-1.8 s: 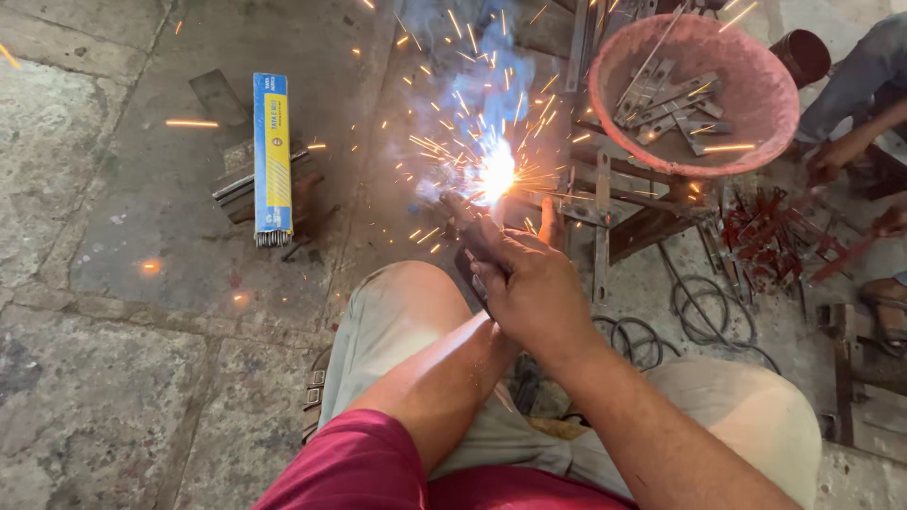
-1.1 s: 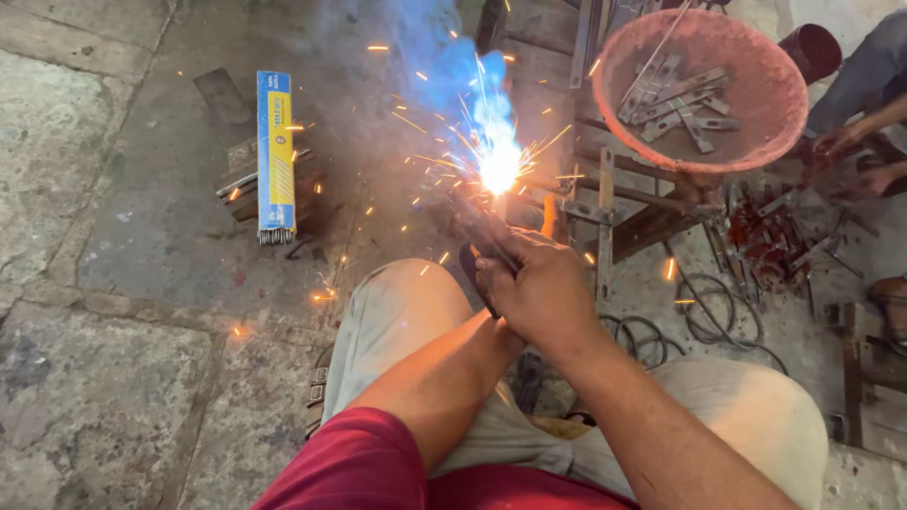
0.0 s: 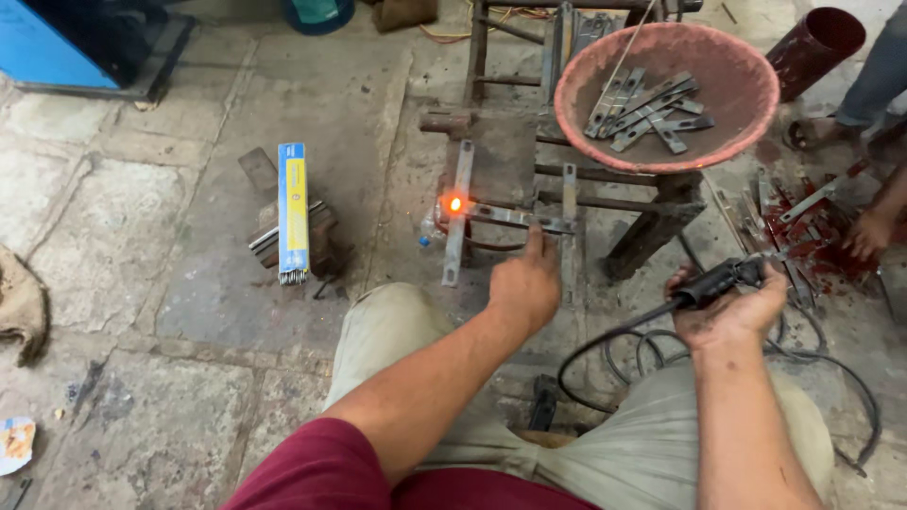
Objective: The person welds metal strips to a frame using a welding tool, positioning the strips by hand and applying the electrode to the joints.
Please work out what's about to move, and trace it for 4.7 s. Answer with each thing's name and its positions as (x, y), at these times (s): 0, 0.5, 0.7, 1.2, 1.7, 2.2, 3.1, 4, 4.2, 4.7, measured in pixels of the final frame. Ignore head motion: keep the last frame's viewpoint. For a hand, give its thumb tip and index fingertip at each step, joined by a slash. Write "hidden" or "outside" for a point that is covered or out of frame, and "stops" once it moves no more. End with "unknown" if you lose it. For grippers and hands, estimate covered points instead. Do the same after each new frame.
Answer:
black welding electrode holder: (716, 282) (708, 289) (696, 277) (606, 249) (617, 255) (582, 255) (576, 257) (573, 255) (570, 252) (600, 244)
welded H-shaped metal strip assembly: (512, 218) (510, 213) (499, 203) (474, 172) stops
left hand: (540, 274)/(539, 234) (573, 287)/(558, 276) (547, 220)/(530, 232) (444, 186)/(461, 190) (451, 180)/(464, 189) (458, 189)/(472, 187) (467, 187)/(476, 187) (468, 185)/(484, 186) (477, 184)/(482, 186) (453, 179)/(472, 183)
right hand: (770, 266)/(710, 261) (747, 259)/(717, 267) (702, 251)/(697, 256) (573, 280)/(630, 237) (581, 287)/(630, 237) (549, 291)/(588, 235) (547, 298)/(584, 231) (543, 297)/(584, 235) (542, 298)/(582, 237) (561, 259)/(606, 219)

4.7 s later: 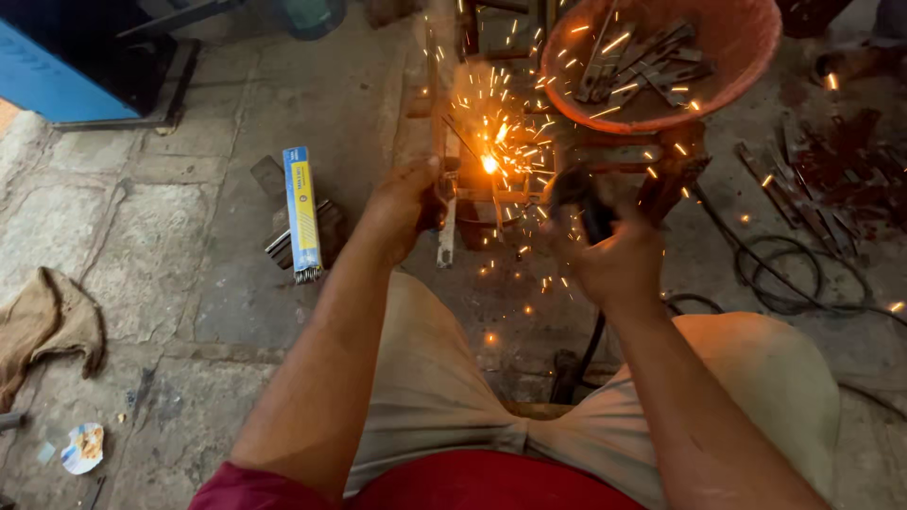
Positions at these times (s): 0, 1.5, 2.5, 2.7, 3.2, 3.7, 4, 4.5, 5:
black welding electrode holder: (584, 205) (449, 206) (449, 215) (447, 213) (461, 203) (610, 216) (835, 342) outside outside
welded H-shaped metal strip assembly: (462, 144) (441, 169) (448, 169) (448, 167) (460, 163) (449, 167) (439, 162) (565, 137) (730, 285)
left hand: (432, 159)/(452, 160) (400, 236)/(398, 233) (403, 235)/(395, 227) (405, 237)/(402, 234) (410, 229)/(397, 220) (405, 233)/(404, 234) (397, 222)/(403, 227) (503, 199)/(511, 201) (694, 288)/(696, 296)
right hand: (545, 225)/(588, 178) (434, 252)/(455, 189) (433, 261)/(447, 200) (433, 262)/(450, 197) (441, 246)/(462, 189) (617, 189)/(603, 199) (897, 336)/(836, 315) outside outside

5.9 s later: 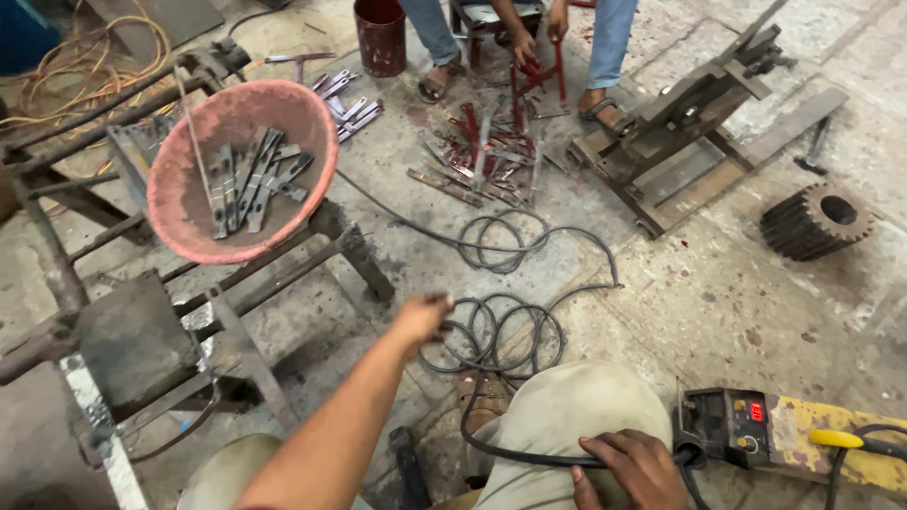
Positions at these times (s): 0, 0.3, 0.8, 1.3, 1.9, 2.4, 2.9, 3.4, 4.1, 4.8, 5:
long brownish slotted metal strip: hidden hidden hidden hidden hidden hidden (145, 194) (110, 215) (233, 411) (213, 401) (140, 393)
long grey slotted metal strip: hidden hidden hidden hidden hidden hidden (128, 184) (84, 206) (200, 426) (215, 401) (213, 311)
left hand: (451, 302)/(449, 295) (378, 366)/(386, 359) (238, 422)/(256, 407) (110, 216)/(125, 226) (165, 222)/(177, 227) (163, 232)/(163, 234) (136, 231)/(117, 237) (94, 223)/(100, 232) (269, 466)/(277, 459) (215, 446)/(241, 446) (157, 471)/(145, 457)
right hand: (577, 469)/(587, 444) (530, 431)/(534, 407) (280, 349)/(278, 311) (220, 383)/(208, 341) (267, 397)/(263, 364) (275, 396)/(271, 369) (271, 399)/(269, 367) (256, 391)/(249, 357) (236, 475)/(232, 403) (242, 432)/(251, 402) (240, 355)/(238, 336)

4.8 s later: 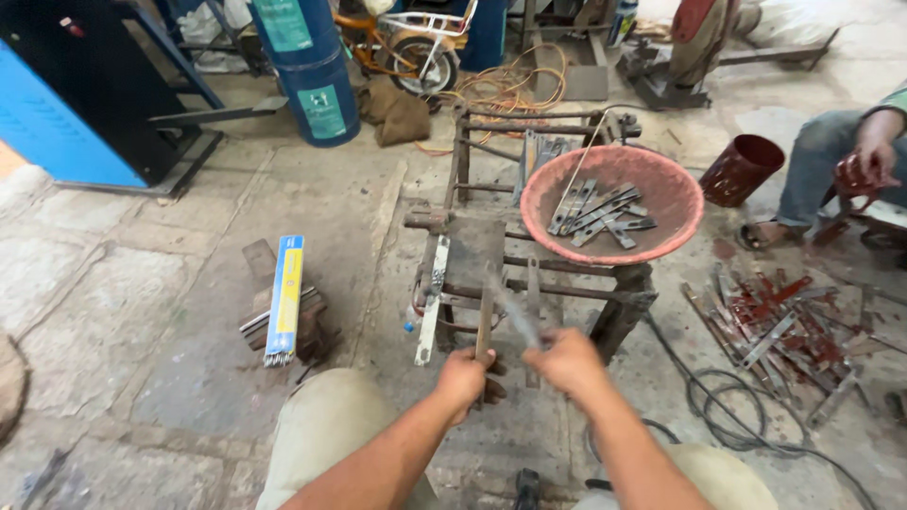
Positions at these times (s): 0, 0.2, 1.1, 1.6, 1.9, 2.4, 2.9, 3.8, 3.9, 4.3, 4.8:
long brownish slotted metal strip: (485, 323) (462, 283) (448, 278) (448, 277) (446, 282) (447, 289) (446, 291) (456, 285) stops
long grey slotted metal strip: (522, 323) (574, 273) (551, 263) (550, 263) (550, 263) (567, 265) (578, 279) (554, 315) stops
left hand: (491, 349)/(499, 363) (464, 333)/(458, 320) (453, 316)/(435, 293) (453, 312)/(436, 291) (457, 326)/(423, 300) (448, 361)/(425, 360) (446, 362)/(423, 356) (517, 421)/(504, 403) stops
right hand: (526, 355)/(534, 342) (567, 309)/(568, 297) (550, 302)/(558, 273) (548, 302)/(556, 273) (549, 301)/(559, 275) (555, 296)/(565, 277) (565, 301)/(571, 292) (549, 331)/(563, 319) (548, 331)/(563, 318) (545, 330)/(561, 317) (545, 335)/(566, 312)

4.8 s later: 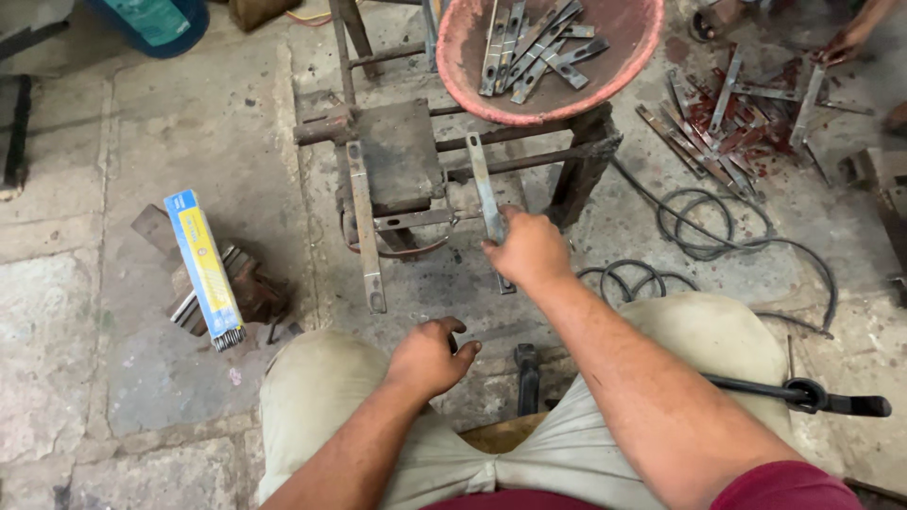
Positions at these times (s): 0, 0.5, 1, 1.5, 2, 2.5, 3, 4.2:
long grey slotted metal strip: (489, 210) (482, 215) (508, 218) (493, 222) stops
short slotted metal strip: hidden (494, 68) (494, 68) (486, 77) (525, 228) (460, 193) (449, 221) (429, 219)
left hand: (476, 349)/(460, 332) (479, 343)/(463, 322) (515, 101)/(495, 90) (484, 105)/(476, 104) (532, 229)/(533, 221) (441, 234)/(432, 207) (430, 239)/(436, 214) (339, 196)/(307, 127)
right hand: (485, 246)/(503, 210) (482, 249)/(506, 204) (543, 214)/(563, 163) (591, 199)/(603, 164) (585, 179)/(580, 170) (604, 161)/(617, 142) (592, 161)/(603, 140) (506, 175)/(508, 139)

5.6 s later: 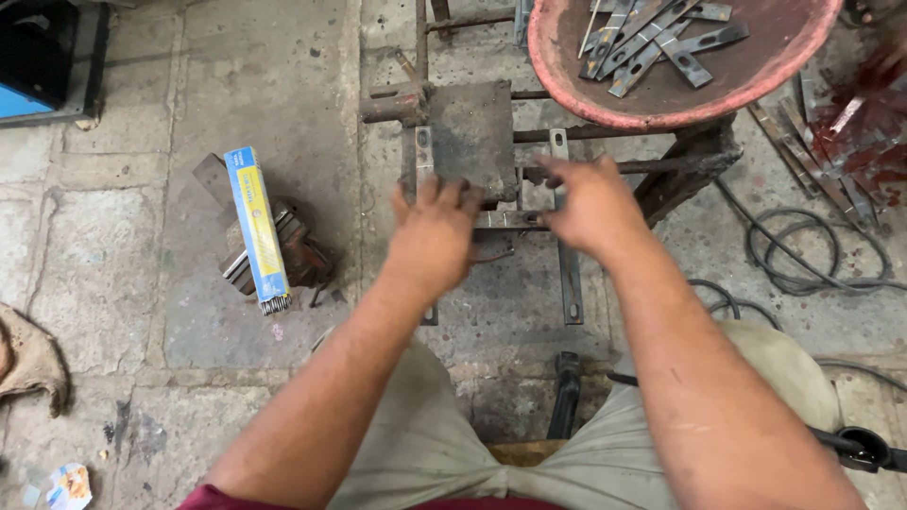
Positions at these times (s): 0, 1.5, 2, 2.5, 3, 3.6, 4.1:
black welding electrode holder: (874, 452) outside (712, 403) (702, 409) (713, 407) (711, 406) (718, 416)
left hand: (460, 245)/(478, 187) (494, 269)/(490, 229) (493, 272)/(489, 231) (493, 277)/(489, 225) (496, 269)/(490, 223) (505, 257)/(500, 213) (505, 276)/(488, 227)
right hand: (548, 223)/(538, 160) outside (647, 362)/(695, 315) (633, 366)/(684, 312) (643, 361)/(684, 307) (648, 362)/(680, 315) (651, 364)/(686, 308)

